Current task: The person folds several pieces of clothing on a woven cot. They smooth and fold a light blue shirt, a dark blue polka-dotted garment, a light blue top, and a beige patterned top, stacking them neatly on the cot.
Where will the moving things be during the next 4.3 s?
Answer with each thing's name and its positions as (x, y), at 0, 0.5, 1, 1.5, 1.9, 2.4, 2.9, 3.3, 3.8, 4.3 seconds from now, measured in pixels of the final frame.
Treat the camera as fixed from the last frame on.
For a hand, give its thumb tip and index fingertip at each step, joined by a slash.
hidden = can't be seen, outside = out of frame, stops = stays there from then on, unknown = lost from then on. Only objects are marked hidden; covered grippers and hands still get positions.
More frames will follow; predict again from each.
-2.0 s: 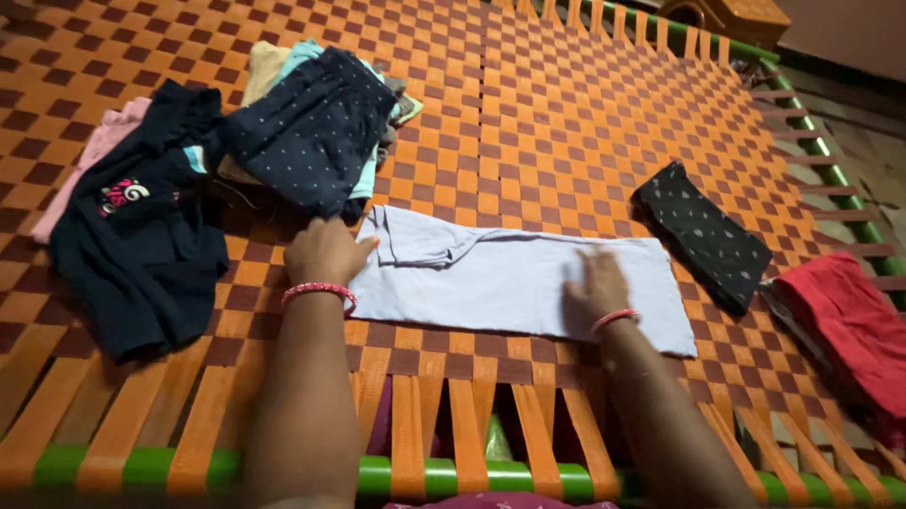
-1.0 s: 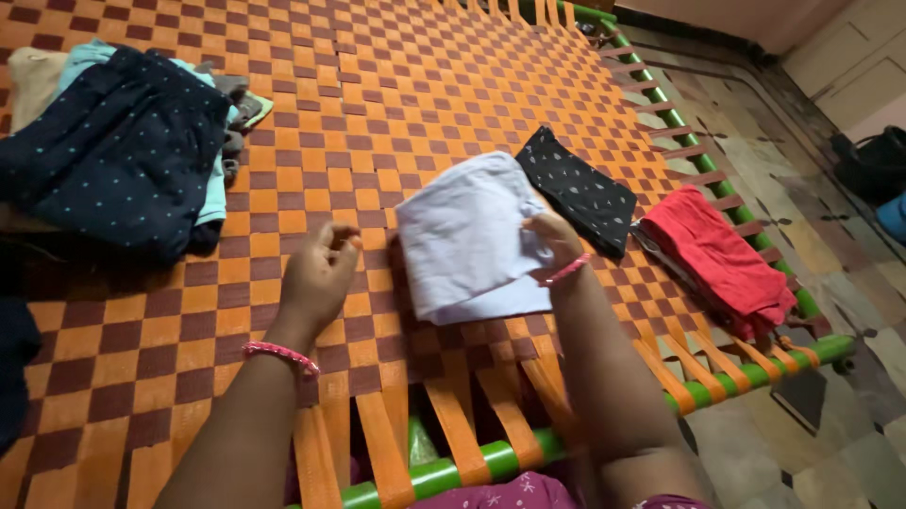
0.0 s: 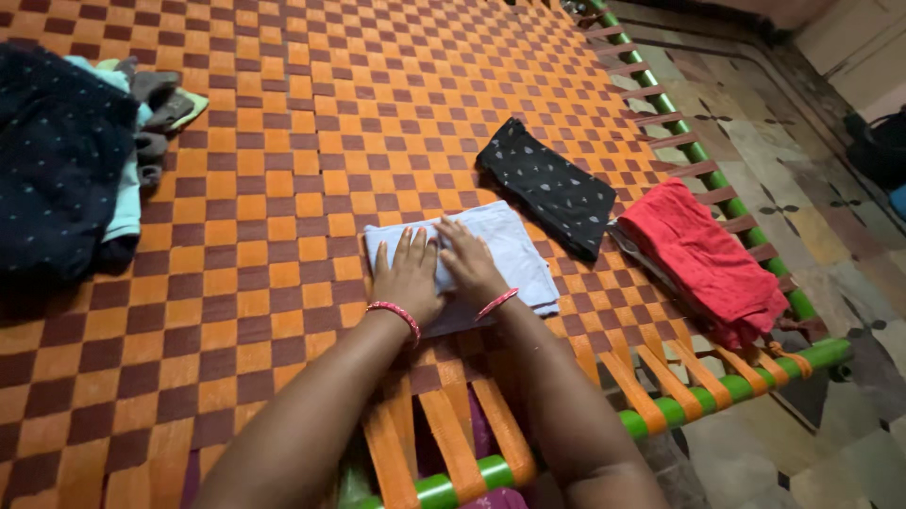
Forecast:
light blue shirt: (464, 266) (464, 266) (464, 266) (464, 266) (415, 272) (377, 274) (377, 274) (377, 274) (377, 274) (370, 279)
black leaf-print garment: (549, 187) (549, 187) (549, 187) (549, 187) (549, 187) (549, 187) (557, 188) (558, 229) (573, 246) (639, 233)
left hand: (446, 294)/(431, 238) (464, 303)/(429, 243) (464, 299)/(432, 239) (394, 264)/(355, 240) (340, 260)/(327, 256) (460, 334)/(449, 265) (472, 312)/(463, 258) (472, 314)/(459, 261) (476, 315)/(460, 263) (409, 245)/(418, 241)
right hand: (447, 255)/(445, 225) (474, 246)/(497, 213) (489, 245)/(510, 213) (460, 274)/(464, 231) (464, 269)/(468, 234) (484, 244)/(499, 215) (484, 193)/(499, 180) (555, 273)/(549, 271) (516, 304)/(526, 251) (695, 246)/(684, 216)

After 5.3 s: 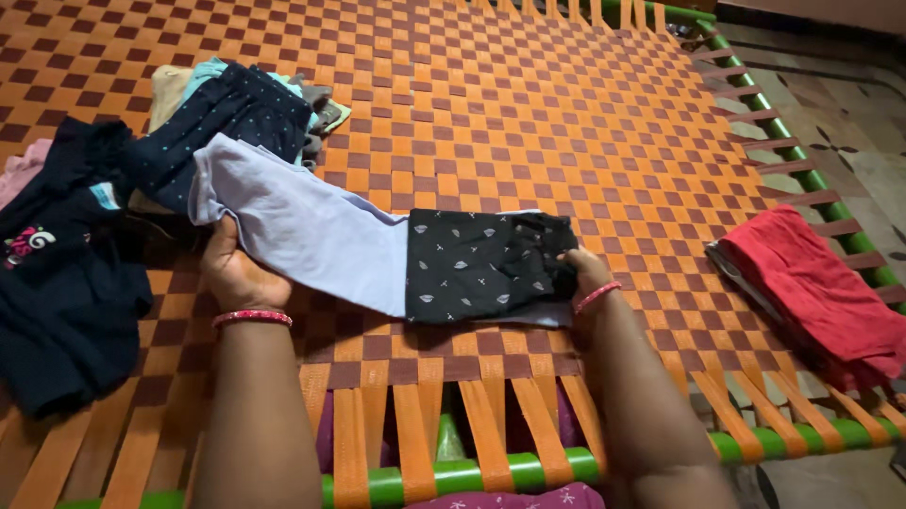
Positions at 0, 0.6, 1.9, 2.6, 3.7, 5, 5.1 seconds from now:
light blue shirt: (340, 247) (340, 245) (327, 226) (368, 206) (336, 211) (473, 260) (469, 255)
black leaf-print garment: (488, 264) (481, 263) (479, 262) (450, 272) stops
left hand: (224, 211)/(237, 179) (238, 207)/(247, 175) (256, 207)/(264, 169) (334, 231)/(352, 227) (333, 130)/(384, 105) (429, 240)/(432, 226) (439, 266)/(433, 241)
right hand: (562, 249)/(551, 241) (475, 250)/(465, 235) (408, 240)/(385, 234) (376, 139)/(346, 142) (407, 143)/(341, 50) (550, 226)/(545, 209) (542, 236)/(549, 208)

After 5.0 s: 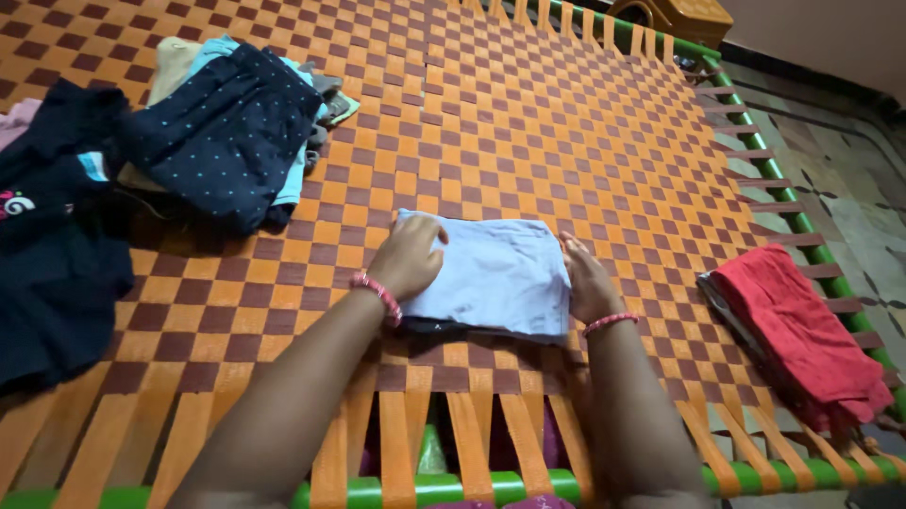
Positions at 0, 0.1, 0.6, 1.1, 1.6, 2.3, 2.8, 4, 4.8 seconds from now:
light blue shirt: (486, 276) (482, 270) (482, 270) (482, 270) (472, 278) (519, 281) (717, 339) (842, 314) (802, 284)
black leaf-print garment: (446, 329) (446, 329) (434, 327) (424, 326) (415, 324) (442, 308) (649, 325) (730, 346) (732, 278)
left hand: (442, 251)/(446, 237) (449, 278)/(444, 252) (474, 306)/(463, 251) (485, 304)/(471, 245) (375, 272)/(348, 233) (367, 265)/(341, 232) (361, 269)/(333, 236) (583, 328)/(579, 290) (574, 330)/(572, 292)
right hand: (563, 248)/(557, 230) (554, 256)/(561, 228) (553, 247)/(559, 216) (494, 265)/(512, 230) (525, 264)/(560, 228) (580, 283)/(616, 265) (766, 376)/(814, 386) (886, 334)/outside (854, 333)/(905, 338)

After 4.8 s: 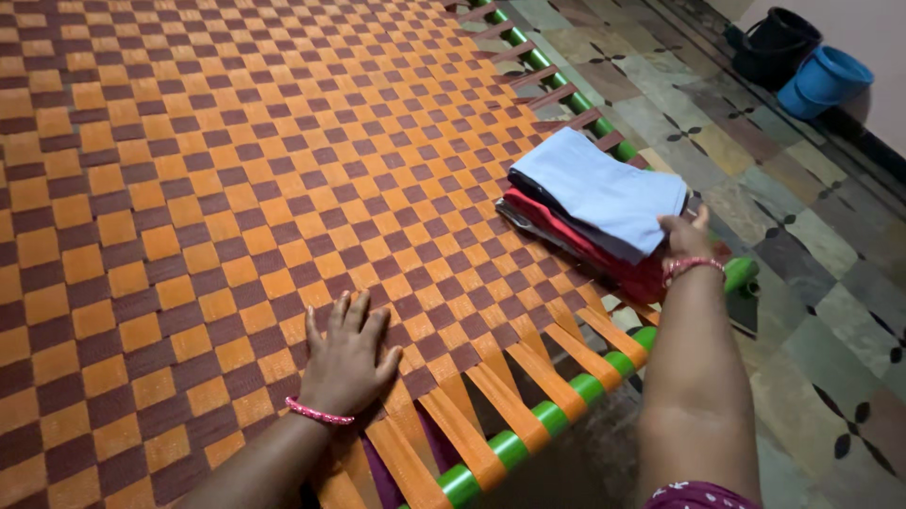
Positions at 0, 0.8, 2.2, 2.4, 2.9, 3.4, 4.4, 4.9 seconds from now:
light blue shirt: (602, 191) (601, 200) (593, 236) stops
black leaf-print garment: (552, 202) (557, 223) (545, 216) (545, 216) hidden hidden hidden hidden
navy polka-dot pants: outside outside outside outside outside outside outside (238, 323)
turquoise folded top: outside outside outside outside outside outside (161, 284) (341, 292)
left hand: (394, 349)/(382, 307) (390, 351)/(376, 310) (393, 353)/(377, 311) (398, 350)/(382, 309) (353, 322)/(326, 285) (13, 329)/outside outside (122, 333)/(77, 286)
right hand: (658, 216)/(698, 202) (654, 234)/(692, 217) (593, 233)/(616, 215) (581, 225)/(602, 203) (328, 295)/(326, 266) (332, 338)/(324, 291) (312, 313)/(302, 275) (384, 242)/(373, 231)

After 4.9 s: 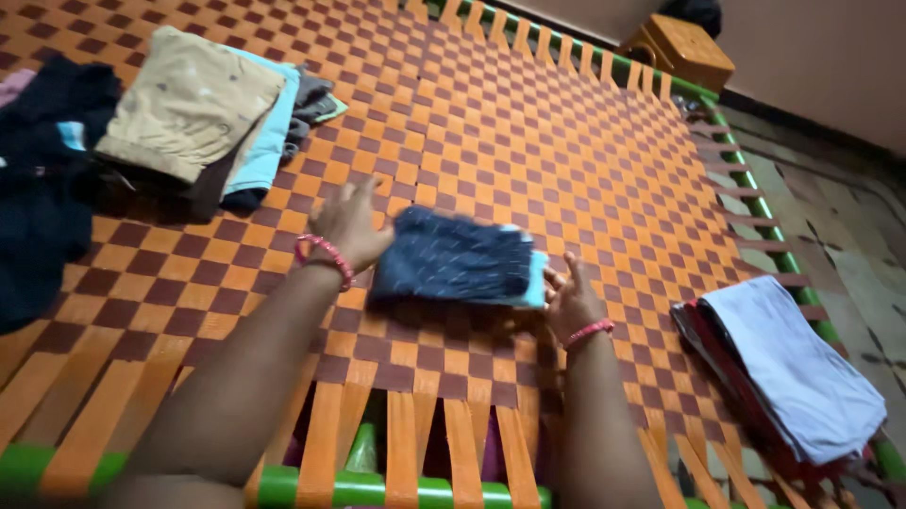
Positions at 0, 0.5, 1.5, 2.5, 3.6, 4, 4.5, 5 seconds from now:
navy polka-dot pants: (450, 260) (433, 269) (427, 270) (410, 268) (410, 268) (397, 264) (395, 267) (411, 275)
turquoise folded top: (534, 276) (513, 263) (519, 281) (532, 272) (640, 354) stops
left hand: (395, 226)/(387, 184) (526, 288)/(490, 241) (336, 243)/(333, 207) (393, 282)/(370, 226) (304, 227)/(266, 220) (300, 228)/(260, 224) (301, 233)/(266, 220) (265, 245)/(231, 231)
right hand: (575, 258)/(560, 249) (537, 278)/(542, 251) (564, 284)/(579, 258) (465, 305)/(478, 295) (491, 292)/(500, 280) (458, 264)/(468, 267) (450, 263)/(469, 262) (624, 252)/(613, 247)

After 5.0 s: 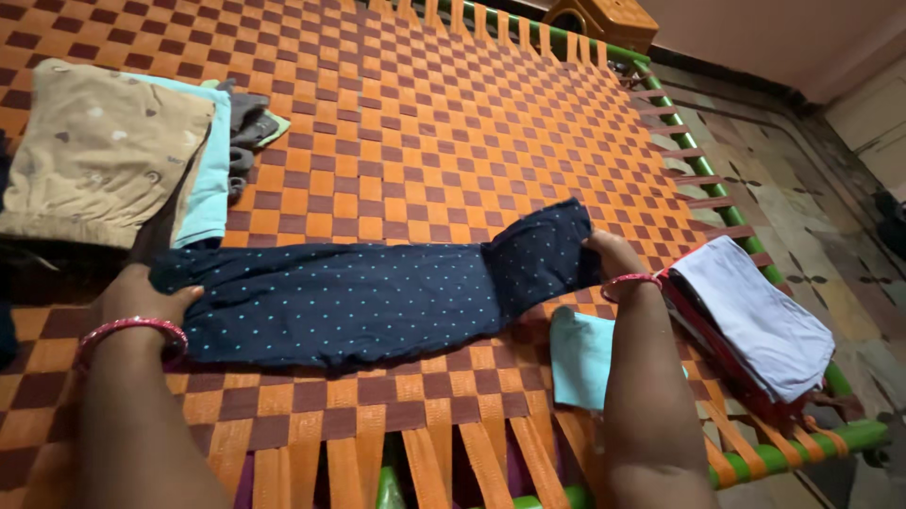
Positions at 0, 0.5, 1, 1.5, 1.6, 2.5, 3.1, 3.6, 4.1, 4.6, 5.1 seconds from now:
navy polka-dot pants: (375, 300) (364, 307) (364, 304) (380, 303) (378, 303) (408, 311) stops
left hand: (199, 293)/(153, 284) (273, 280)/(243, 264) (392, 318)/(365, 270) (409, 336)/(384, 281) (416, 357)/(396, 297) (433, 354)/(411, 289) (435, 363)/(409, 288) (434, 364)/(409, 287) (441, 355)/(415, 281) (328, 326)/(299, 265) (373, 397)/(342, 310)
right hand: (588, 242)/(576, 238) (572, 304)/(579, 282) (579, 288)/(595, 283) (594, 274)/(601, 264) (592, 278)/(599, 266) (594, 285)/(592, 261) (509, 291)/(516, 257) (496, 295)/(500, 258) (444, 321)/(444, 274) stops

